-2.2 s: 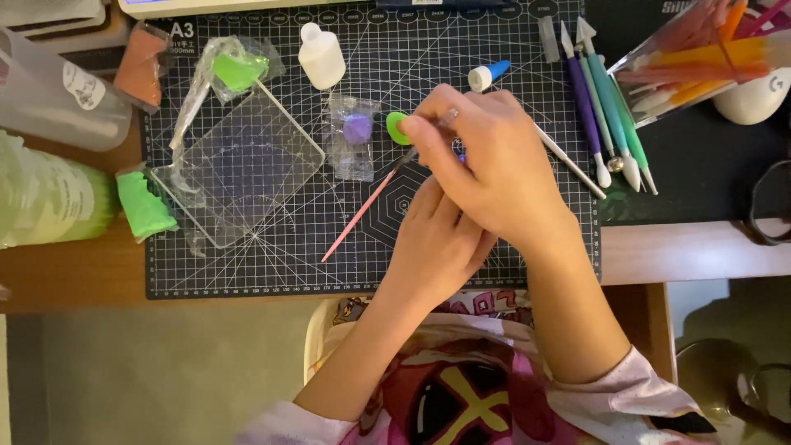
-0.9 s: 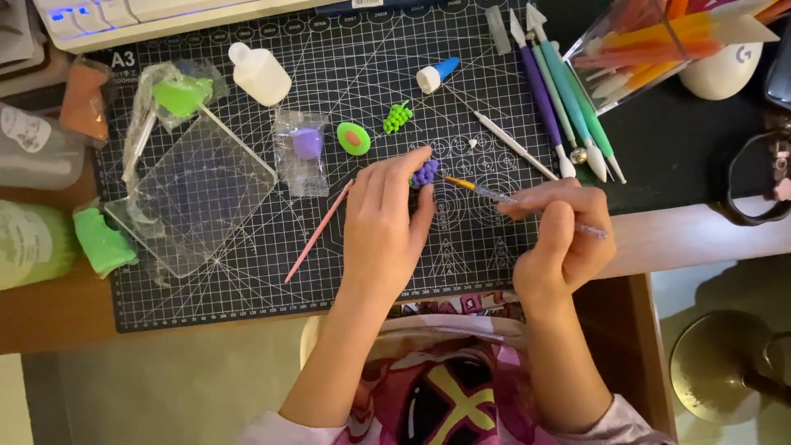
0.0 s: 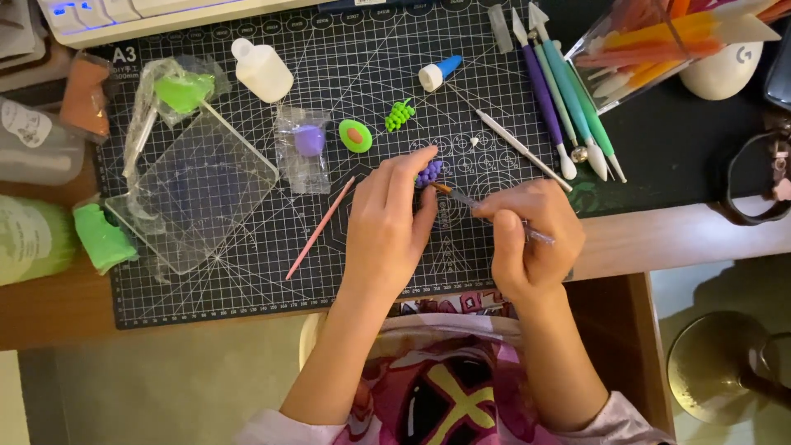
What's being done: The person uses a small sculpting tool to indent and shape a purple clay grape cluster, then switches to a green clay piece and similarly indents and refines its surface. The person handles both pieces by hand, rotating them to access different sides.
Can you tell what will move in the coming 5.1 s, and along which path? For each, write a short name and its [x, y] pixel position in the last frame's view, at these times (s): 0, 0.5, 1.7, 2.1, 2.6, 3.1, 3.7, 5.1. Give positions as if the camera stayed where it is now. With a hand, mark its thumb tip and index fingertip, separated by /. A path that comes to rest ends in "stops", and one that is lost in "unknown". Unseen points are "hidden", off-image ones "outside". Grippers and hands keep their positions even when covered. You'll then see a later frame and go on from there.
purple clay grape cluster: [428, 173] [427, 174] [427, 176] hidden hidden hidden [433, 193] [440, 187]
small brush with clear glitter handle and orange tip: [489, 211] [489, 211] [535, 200] [355, 155] [349, 149] [337, 158] [428, 149] [509, 219]
left hand: [429, 185]/[436, 149] [429, 184]/[437, 148] [429, 187]/[432, 155] [442, 204]/[429, 178] [435, 205]/[427, 187] [431, 207]/[425, 175] [436, 203]/[438, 177] [440, 198]/[446, 161]
right hand: [506, 205]/[480, 208] [504, 210]/[482, 211] [631, 232]/[583, 218] [330, 143]/[348, 159] [329, 129]/[350, 148] [314, 146]/[341, 160] [462, 100]/[445, 134] [529, 210]/[503, 218]

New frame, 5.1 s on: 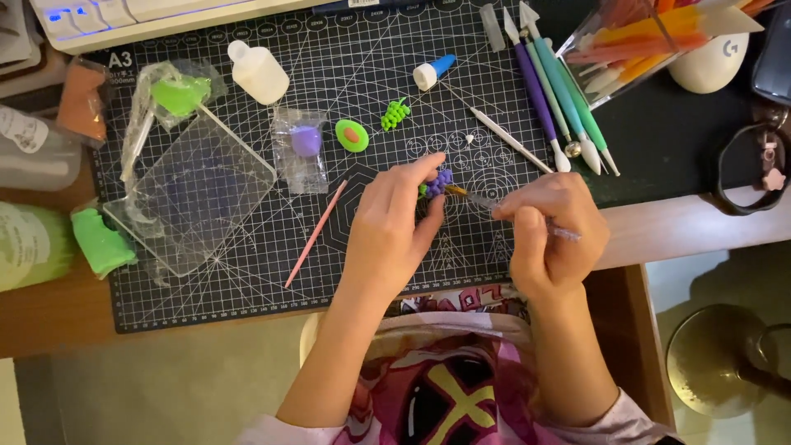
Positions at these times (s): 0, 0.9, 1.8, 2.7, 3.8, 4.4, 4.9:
small brush with clear glitter handle and orange tip: [507, 211] [500, 215] [498, 166] [458, 155] stops
right hand: [526, 202]/[501, 211] [514, 205]/[492, 216] [494, 187]/[480, 181] [455, 176]/[446, 177] [454, 186]/[448, 175] [457, 185]/[450, 182] [456, 185]/[451, 183]

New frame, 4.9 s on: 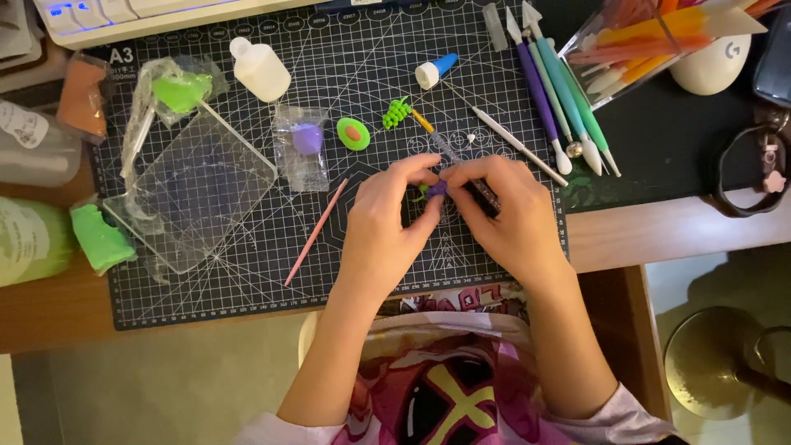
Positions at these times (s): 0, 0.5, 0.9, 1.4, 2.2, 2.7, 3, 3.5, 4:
purple clay grape cluster: [435, 189] [439, 187] [437, 190] [438, 193] [448, 193] [449, 200] [449, 200] [446, 198] [390, 68]
small brush with clear glitter handle and orange tip: [456, 158] [468, 156] [463, 160] [465, 164] [478, 159] [481, 158] [478, 163] [516, 152] [566, 150]
left hand: [436, 200]/[438, 158] [434, 201]/[436, 154] [439, 206]/[440, 156] [437, 203]/[441, 158] [448, 212]/[432, 164] [457, 208]/[453, 184] [459, 215]/[453, 185] [453, 212]/[448, 183] [386, 73]/[366, 86]
right hand: [457, 184]/[452, 183] [463, 181]/[460, 180] [458, 190]/[457, 184] [458, 194]/[460, 184] [455, 202]/[478, 186] [464, 206]/[485, 192] [466, 205]/[485, 195] [499, 197]/[516, 187] [545, 187]/[561, 188]

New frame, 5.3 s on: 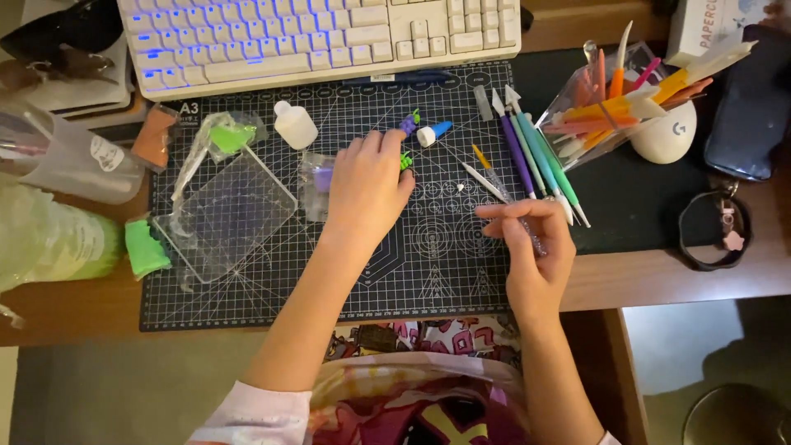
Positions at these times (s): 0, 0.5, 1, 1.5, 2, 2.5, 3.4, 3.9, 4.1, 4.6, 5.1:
green clay grape cluster: [404, 162] [414, 219] [410, 236] [411, 244] [414, 230] [408, 225] stops
small brush with clear glitter handle and orange tip: [509, 200] [508, 197] [508, 195] [508, 195] [506, 196] [498, 205] [391, 250] [388, 255] [392, 254] [397, 252] [499, 227]
left hand: [404, 174]/[401, 140] [421, 226]/[417, 199] [361, 234]/[433, 213] [386, 232]/[416, 231] [412, 238]/[410, 219] [345, 254]/[337, 235] [321, 243]/[323, 236] [321, 244]/[325, 235] [321, 241]/[324, 235] [325, 241]/[326, 234] [396, 242]/[386, 217]
right hand: [516, 214]/[508, 217] [513, 214]/[504, 216] [512, 215]/[508, 213] [512, 216]/[505, 215] [510, 215]/[503, 213] [509, 213]/[497, 207] [400, 259]/[381, 248] [398, 260]/[379, 254] [407, 262]/[386, 254] [409, 264]/[389, 252] [506, 222]/[498, 222]

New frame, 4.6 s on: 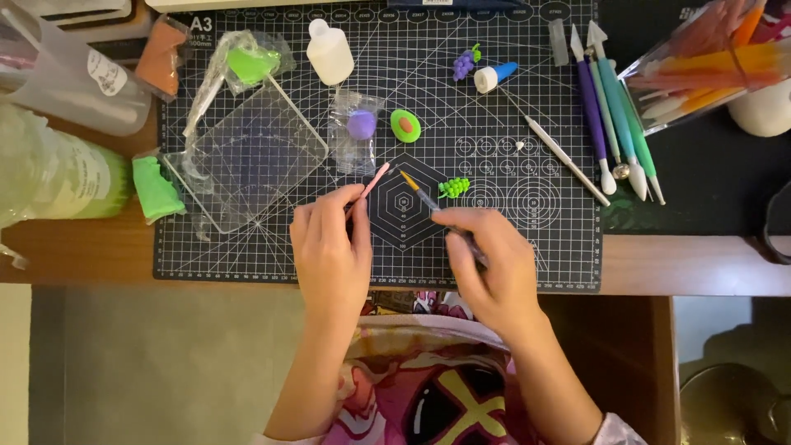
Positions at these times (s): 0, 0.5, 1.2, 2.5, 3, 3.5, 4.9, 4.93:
small brush with clear glitter handle and orange tip: [445, 219] [574, 200] [570, 214] [557, 215] [559, 214] [556, 218] [556, 208] [551, 207]
thin pink stick tool: [353, 205] [387, 208] stops
left hand: [359, 199]/[363, 192] [443, 206]/[436, 177] [455, 203]/[460, 183] [454, 202]/[464, 185] [455, 202]/[465, 186] [456, 204]/[465, 185] [460, 203]/[461, 181] [460, 203]/[461, 180]
right hand: [459, 234]/[436, 219] [587, 195]/[572, 193] [584, 209]/[567, 210] [563, 208]/[545, 211] [565, 209]/[549, 210] [558, 214]/[544, 216] [561, 205]/[545, 206] [560, 204]/[545, 205]

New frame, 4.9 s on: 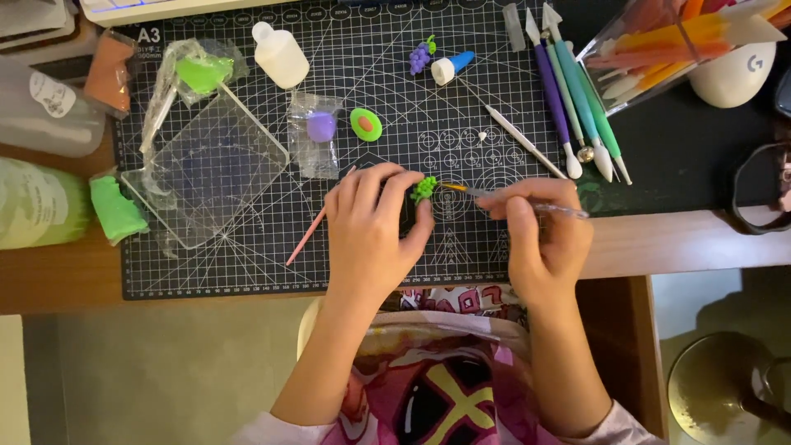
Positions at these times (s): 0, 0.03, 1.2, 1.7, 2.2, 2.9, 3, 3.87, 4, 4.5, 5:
green clay grape cluster: [424, 188] [423, 188] [425, 188] [426, 187] [432, 194] [432, 201] [433, 202] [434, 199] [436, 200] [417, 196] [372, 187]
small brush with clear glitter handle and orange tip: [514, 199] [510, 198] [507, 206] [522, 216] [496, 188] [482, 176] [483, 175] [481, 168] [499, 165] [516, 173] [517, 172]
left hand: [424, 200]/[422, 178] [423, 200]/[421, 177] [420, 197]/[416, 188] [421, 197]/[418, 186] [429, 201]/[430, 186] [430, 204]/[432, 192] [432, 206]/[433, 195] [432, 205]/[428, 194] [434, 204]/[426, 195] [418, 200]/[416, 172] [377, 200]/[380, 185]
right hand: [518, 196]/[504, 198] [517, 195]/[504, 197] [508, 200]/[494, 202] [523, 204]/[503, 203] [477, 202]/[468, 195] [456, 197]/[457, 187] [455, 196]/[459, 188] [450, 212]/[462, 182] [469, 206]/[476, 179] [500, 191]/[494, 182] [512, 189]/[495, 183]

